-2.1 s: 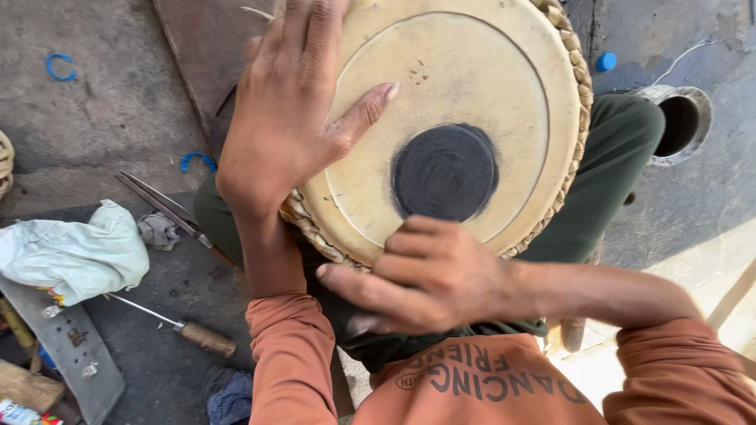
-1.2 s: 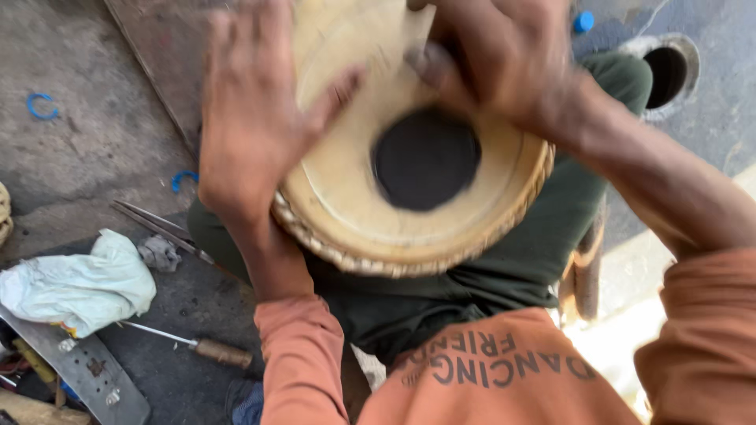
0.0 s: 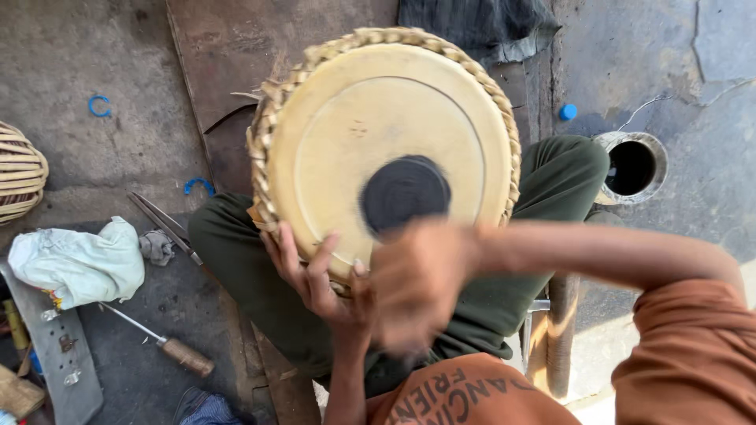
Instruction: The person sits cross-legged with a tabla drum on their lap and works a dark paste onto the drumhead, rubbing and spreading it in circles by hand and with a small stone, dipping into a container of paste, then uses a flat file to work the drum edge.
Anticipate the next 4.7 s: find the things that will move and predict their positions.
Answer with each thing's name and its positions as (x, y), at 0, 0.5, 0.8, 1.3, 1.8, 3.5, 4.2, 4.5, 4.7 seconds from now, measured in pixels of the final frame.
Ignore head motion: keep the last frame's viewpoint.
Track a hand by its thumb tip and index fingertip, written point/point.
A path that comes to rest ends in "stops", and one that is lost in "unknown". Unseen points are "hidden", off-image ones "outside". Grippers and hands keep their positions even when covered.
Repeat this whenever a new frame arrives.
tabla drum with cream head and black spot: (385, 163) (406, 136) (405, 133) (408, 129) (405, 118) (372, 149) (380, 143) stops
left hand: (347, 248)/(315, 210) (384, 239)/(368, 201) (387, 238)/(377, 197) (376, 238)/(347, 205) (387, 239)/(347, 215) (354, 267)/(324, 238) (353, 263)/(361, 228) (410, 254)/(416, 223) (439, 263)/(430, 216)
right hand: (385, 259)/(375, 242) (405, 130)/(406, 109) (420, 114)/(424, 92) (424, 121)/(429, 96) (392, 225)/(388, 189) (567, 32)/(530, 39) (515, 56)/(508, 36) (515, 51)/(472, 62) (516, 55)/(480, 71)

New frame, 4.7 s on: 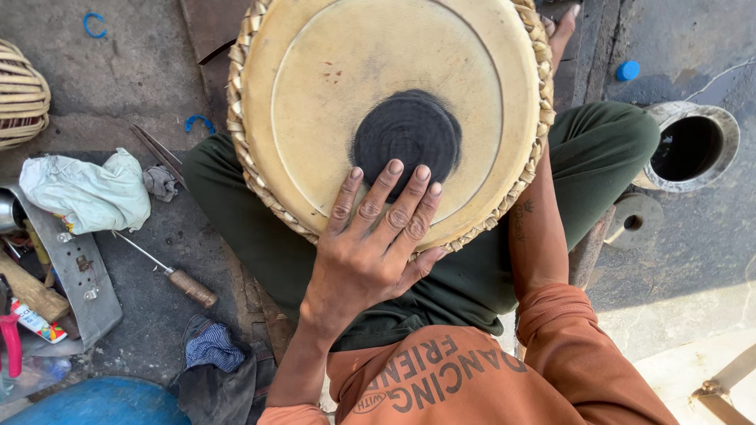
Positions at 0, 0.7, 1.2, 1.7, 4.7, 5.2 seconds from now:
left hand: (437, 246)/(434, 196) (421, 207)/(439, 172) (405, 235)/(426, 178) (366, 162)/(354, 112) unknown
right hand: (578, 0)/(529, 18) (534, 8)/outside (537, 11)/(536, 0) (536, 10)/(527, 5) (369, 115)/(380, 109) (357, 176)/(366, 168)

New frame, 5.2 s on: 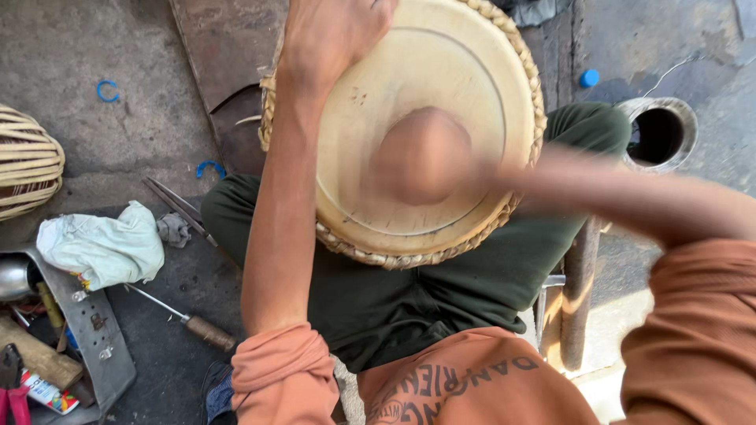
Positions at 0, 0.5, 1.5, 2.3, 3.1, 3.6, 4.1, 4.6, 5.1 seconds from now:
tabla drum with cream head and black spot: hidden hidden (395, 131) (425, 107) (415, 102) (425, 85) (434, 92) (418, 109) (375, 118)
right hand: (379, 185)/(384, 178) (385, 186)/(390, 179) (381, 210)/(386, 201) (408, 96)/(412, 103) (421, 15)/(424, 35) (404, 65)/(409, 77) (429, 113)/(430, 118) outside/(482, 6) outside

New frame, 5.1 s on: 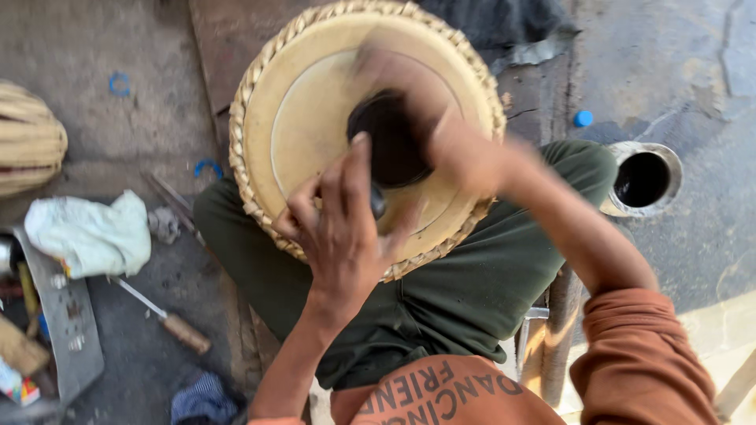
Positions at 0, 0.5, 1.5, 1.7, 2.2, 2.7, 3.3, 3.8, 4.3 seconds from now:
tabla drum with cream head and black spot: (369, 139) (388, 149) (386, 155) (386, 153) (384, 151) (381, 151) (377, 151) (382, 151) (383, 149)
small smooth black stone: (374, 202) (337, 195) (379, 180) (351, 94) hidden hidden hidden hidden hidden
left hand: (389, 193)/(339, 155) (377, 177)/(330, 170) (369, 78)/(370, 131) (386, 63)/(372, 92) (395, 117)/(387, 125) (491, 196)/(480, 203) (420, 52)/(408, 60) (478, 261)/(464, 271) (351, 109)/(343, 120)
right hand: (457, 36)/(442, 23) (491, 94)/(497, 54) (456, 51)/(450, 25) (465, 46)/(458, 17) (455, 42)/(451, 15) (447, 48)/(448, 23) (454, 47)/(460, 26) (472, 68)/(453, 46) (500, 69)/(471, 49)

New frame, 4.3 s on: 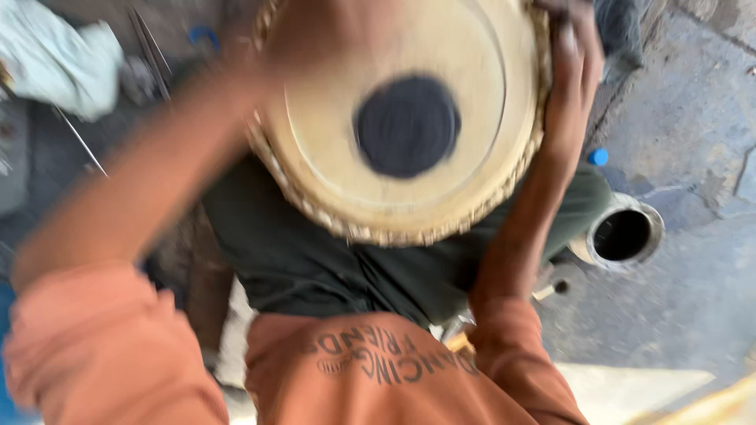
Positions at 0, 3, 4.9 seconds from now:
tabla drum with cream head and black spot: (399, 94) (356, 63) (376, 42)
left hand: (384, 27)/(370, 34) (400, 73)/(377, 79) outside
right hand: (556, 57)/(536, 22) (453, 190)/(478, 167) (500, 126)/(511, 110)

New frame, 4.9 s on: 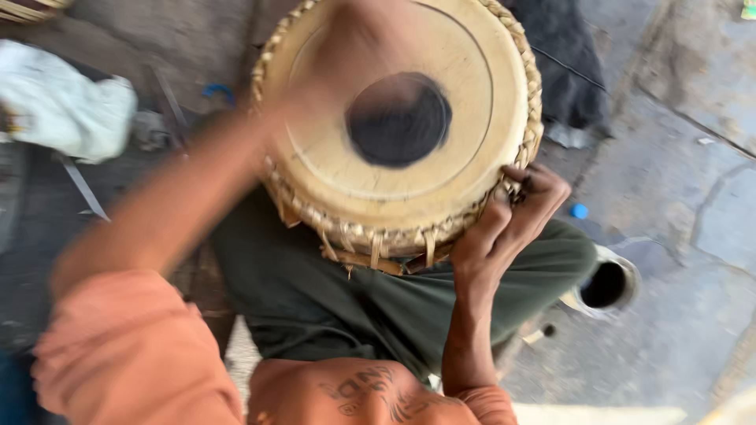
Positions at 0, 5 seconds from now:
right hand: (506, 198)/(514, 184) (539, 124)/(562, 102)

